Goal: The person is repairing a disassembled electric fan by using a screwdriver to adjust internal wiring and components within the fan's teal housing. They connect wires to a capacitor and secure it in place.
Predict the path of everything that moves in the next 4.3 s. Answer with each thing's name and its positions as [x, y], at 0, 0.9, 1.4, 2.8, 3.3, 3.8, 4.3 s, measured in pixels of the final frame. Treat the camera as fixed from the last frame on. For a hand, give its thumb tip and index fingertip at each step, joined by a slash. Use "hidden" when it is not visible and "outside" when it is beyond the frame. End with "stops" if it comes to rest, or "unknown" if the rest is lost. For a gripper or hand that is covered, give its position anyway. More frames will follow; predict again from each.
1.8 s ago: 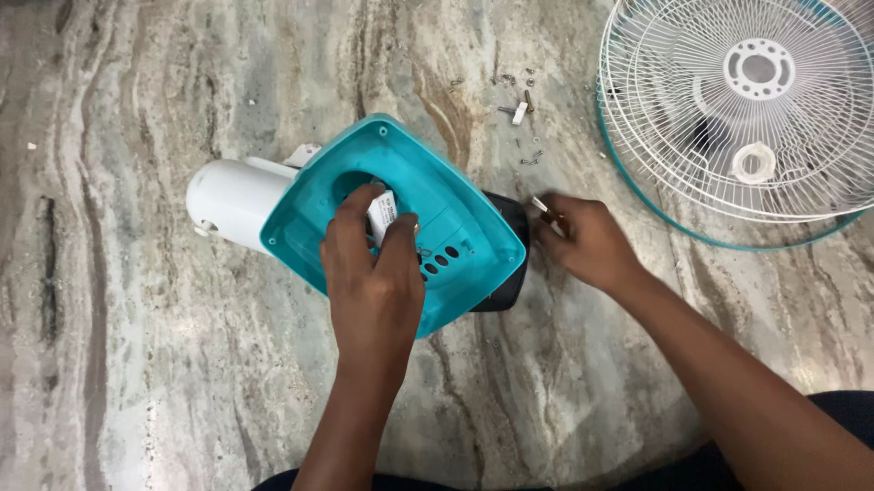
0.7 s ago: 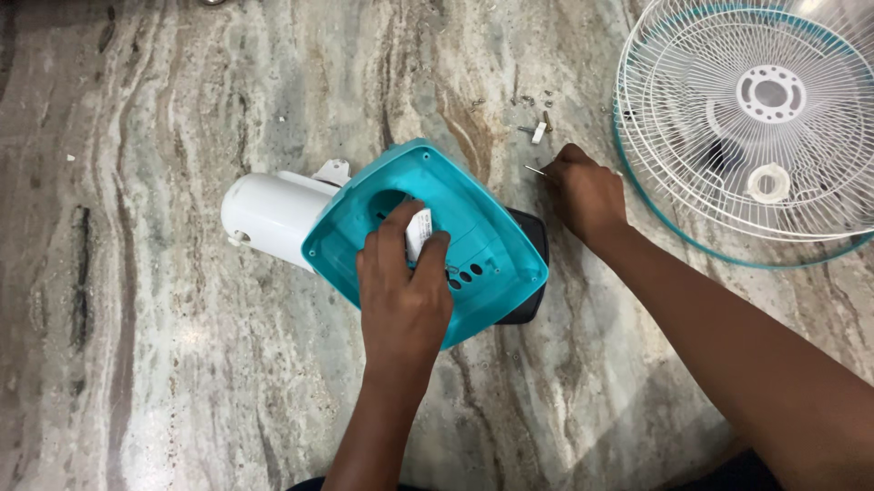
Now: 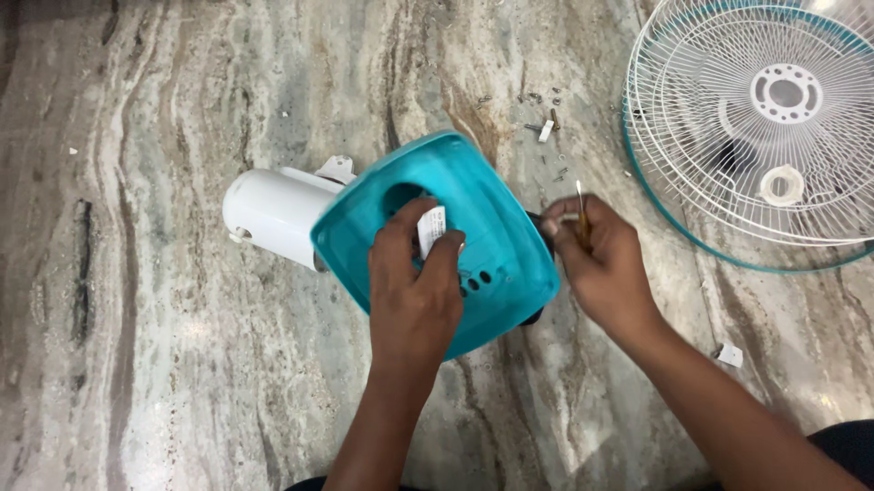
teal plastic fan base housing: [437, 243] [413, 243] [435, 236] [435, 231] [436, 226] stops
white cylindrical capacitor: [432, 230] [428, 230] [429, 233] [447, 252] [448, 247] stops
amber-handled screwdriver: [584, 225] [550, 247] [568, 231] [521, 266] [530, 257] stops
left hand: [449, 249]/[454, 238] [455, 245]/[453, 233] [452, 253]/[448, 222] [452, 258]/[449, 229] [454, 255]/[450, 220] [458, 253]/[452, 216] [461, 254]/[455, 213]
right hand: [556, 228]/[549, 219] [520, 243]/[521, 243] [534, 227]/[534, 223] [487, 263]/[485, 257] [485, 265]/[481, 256] [486, 272]/[478, 260] [488, 271]/[482, 263]

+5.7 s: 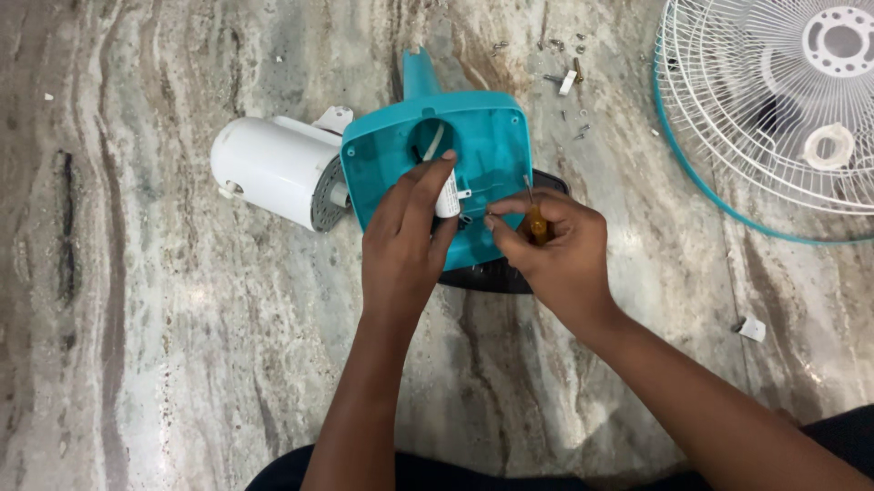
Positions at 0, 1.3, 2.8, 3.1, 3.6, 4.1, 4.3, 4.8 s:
amber-handled screwdriver: [535, 218] [514, 217] [517, 207] [516, 208] [511, 208] [502, 206] stops
small metal screw: [485, 211] [475, 194] [477, 189] [477, 191] [470, 188] stops
right hand: [491, 222]/[493, 211] [479, 206]/[478, 195] [478, 198]/[483, 193] [476, 199]/[481, 189] [472, 202]/[476, 188] [470, 201]/[472, 188] [469, 195]/[472, 189] [469, 194]/[477, 190]

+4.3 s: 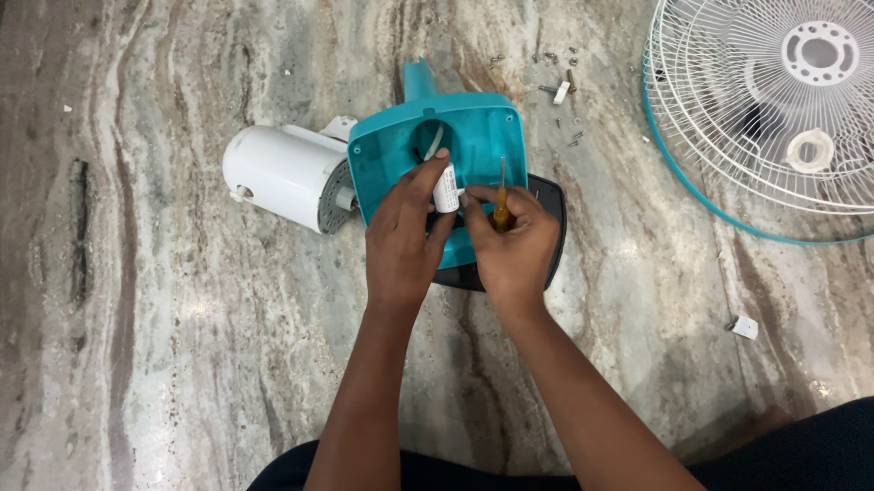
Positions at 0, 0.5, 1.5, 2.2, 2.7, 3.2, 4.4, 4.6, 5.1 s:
amber-handled screwdriver: [501, 206] [500, 206] [518, 224] [525, 235] [519, 241] [517, 241] [498, 235] stops
left hand: [454, 206]/[441, 152] [452, 208]/[441, 152] [452, 212]/[436, 158] [454, 219]/[442, 171] stops
right hand: [467, 199]/[469, 194] [467, 198]/[474, 195] [527, 239]/[509, 216] [514, 239]/[518, 223] [505, 244]/[512, 228] [500, 244]/[509, 228] [499, 249]/[508, 235] stops

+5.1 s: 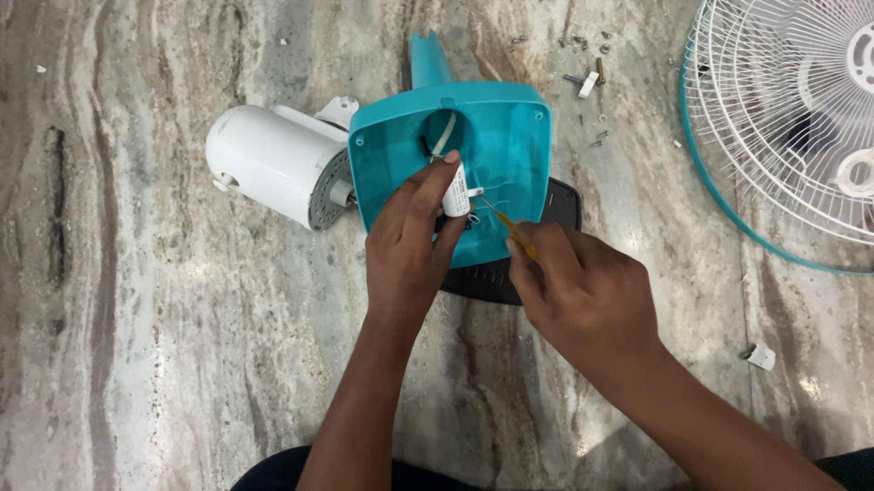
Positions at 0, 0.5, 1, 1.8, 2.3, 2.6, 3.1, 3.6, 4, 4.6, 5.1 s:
right hand: [516, 250]/[534, 239] [513, 244]/[529, 230] [514, 250]/[536, 245] [517, 250]/[538, 238] [507, 260]/[529, 217] [512, 258]/[528, 243] [516, 254]/[532, 226] [510, 247]/[530, 234] [518, 252]/[523, 240] [512, 256]/[533, 238] [515, 248]/[534, 246]

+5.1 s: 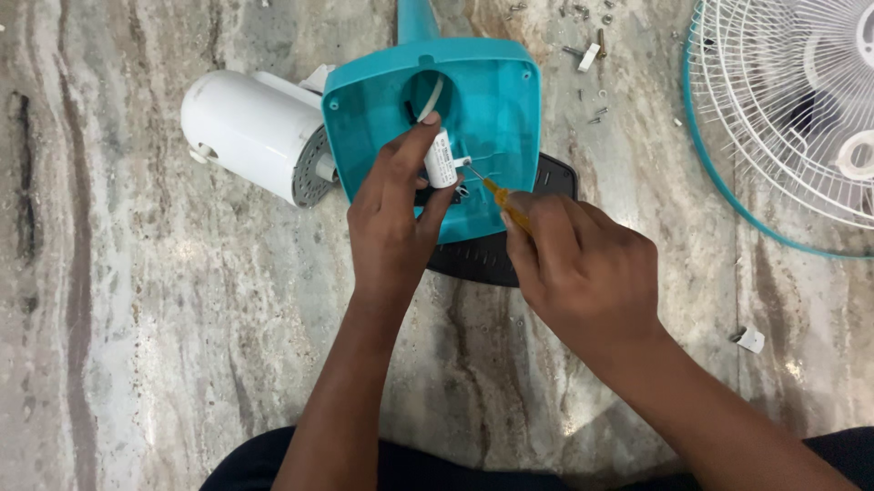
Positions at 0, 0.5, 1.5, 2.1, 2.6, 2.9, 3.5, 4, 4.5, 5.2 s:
teal plastic fan base housing: [433, 136] [432, 133] [429, 136] [458, 146] [463, 143] [464, 145] [465, 141] stops
white cylindrical capacitor: [440, 160] [438, 157] [436, 172] [475, 179] [484, 176] [485, 179] stops
amber-handled screwdriver: [511, 206] [508, 198] [510, 200] [528, 196] [534, 186] [545, 197] [534, 183] [540, 188] [537, 181] [531, 176]
small metal screw: [467, 161] [464, 159] [463, 157] [489, 159] [497, 152] stops
left hand: [455, 171]/[431, 117] [456, 172]/[431, 116] [455, 173]/[394, 98] [382, 152]/[379, 141] [402, 164]/[394, 148] stops
right hand: [509, 214]/[529, 211] [499, 209]/[526, 196] [500, 208]/[534, 215] [527, 211]/[543, 195] [537, 196]/[556, 195] [529, 216]/[555, 184] [535, 192]/[542, 196] [533, 197]/[542, 180] [534, 188]/[524, 199] [532, 188]/[537, 181]

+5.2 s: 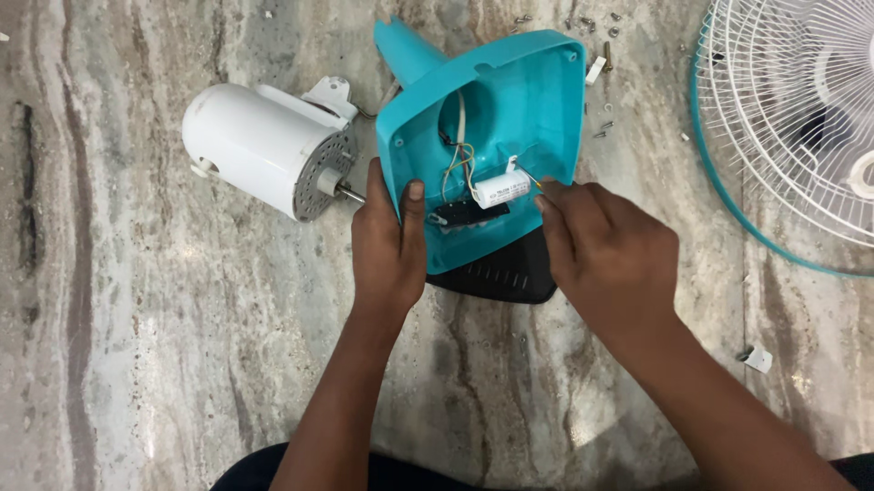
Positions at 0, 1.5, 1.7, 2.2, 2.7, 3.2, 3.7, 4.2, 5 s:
teal plastic fan base housing: [481, 150] [468, 143] [468, 146] [468, 147] [481, 144] [482, 146] [477, 140] [514, 159] [554, 168]
white cylindrical capacitor: [501, 188] [495, 181] [494, 182] [496, 184] [504, 185] [502, 183] [502, 180] [524, 207] [559, 178]
amber-handled screwdriver: [544, 188] [558, 198] [564, 196] [555, 197] [547, 187] [552, 193] [548, 182] [542, 212] [595, 187]
left hand: [415, 177]/[403, 157] [435, 184]/[402, 158] [463, 207]/[413, 162] [476, 210]/[416, 166] [487, 222]/[432, 161] [490, 227]/[433, 161] [489, 226]/[426, 156] [512, 254]/[457, 163] [543, 265]/[496, 196]
right hand: [544, 199]/[550, 193] [534, 202]/[532, 178] [551, 200]/[549, 176] [544, 201]/[538, 172] [543, 199]/[539, 172] [546, 197]/[535, 174] [557, 188]/[527, 192] [529, 217]/[522, 188] [522, 195]/[579, 152]

